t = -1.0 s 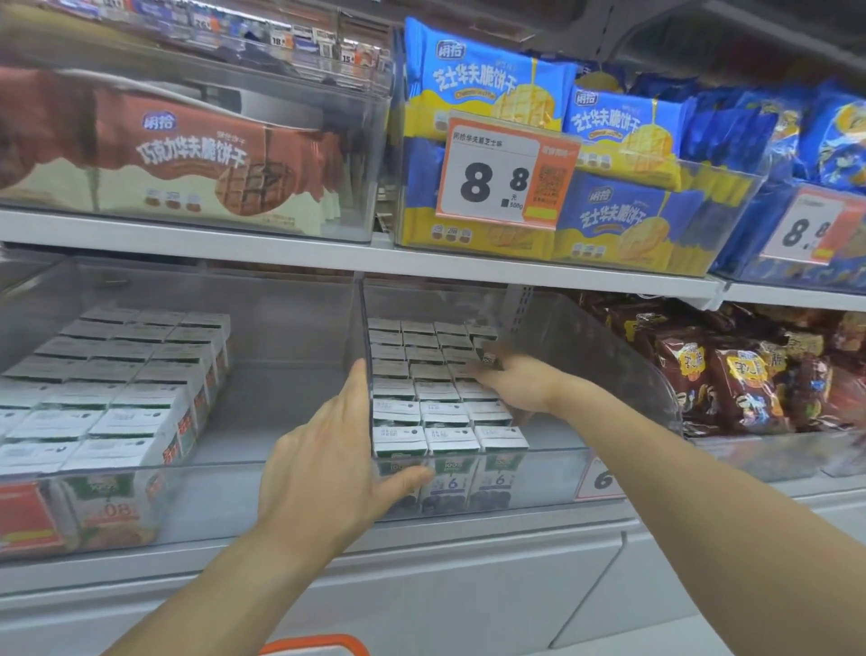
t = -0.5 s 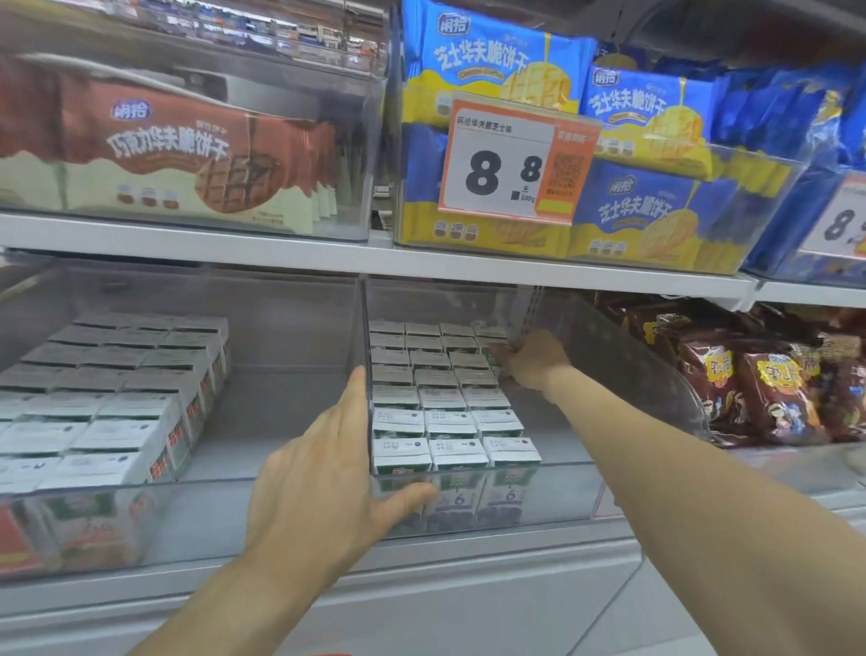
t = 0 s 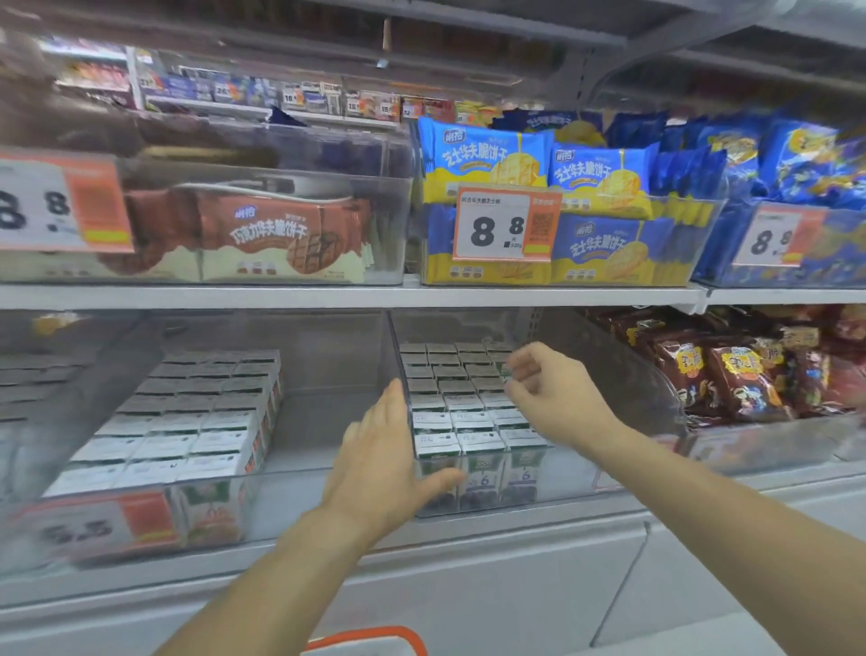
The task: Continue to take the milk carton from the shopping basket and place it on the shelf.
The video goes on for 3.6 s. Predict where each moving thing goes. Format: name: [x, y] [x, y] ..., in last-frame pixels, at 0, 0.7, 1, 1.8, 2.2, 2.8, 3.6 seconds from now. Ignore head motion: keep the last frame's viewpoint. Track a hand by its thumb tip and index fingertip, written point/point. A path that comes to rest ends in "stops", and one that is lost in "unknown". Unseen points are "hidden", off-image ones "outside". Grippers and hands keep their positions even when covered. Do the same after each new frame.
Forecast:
left hand: [469, 465]/[398, 369] [98, 512]/outside [91, 510]/[17, 390] [21, 522]/outside outside outside outside
right hand: [511, 381]/[508, 366] [140, 429]/[226, 396] [180, 406]/[245, 379] [66, 383]/[89, 364] outside/[33, 401] [48, 372]/[105, 341] outside/[11, 400]

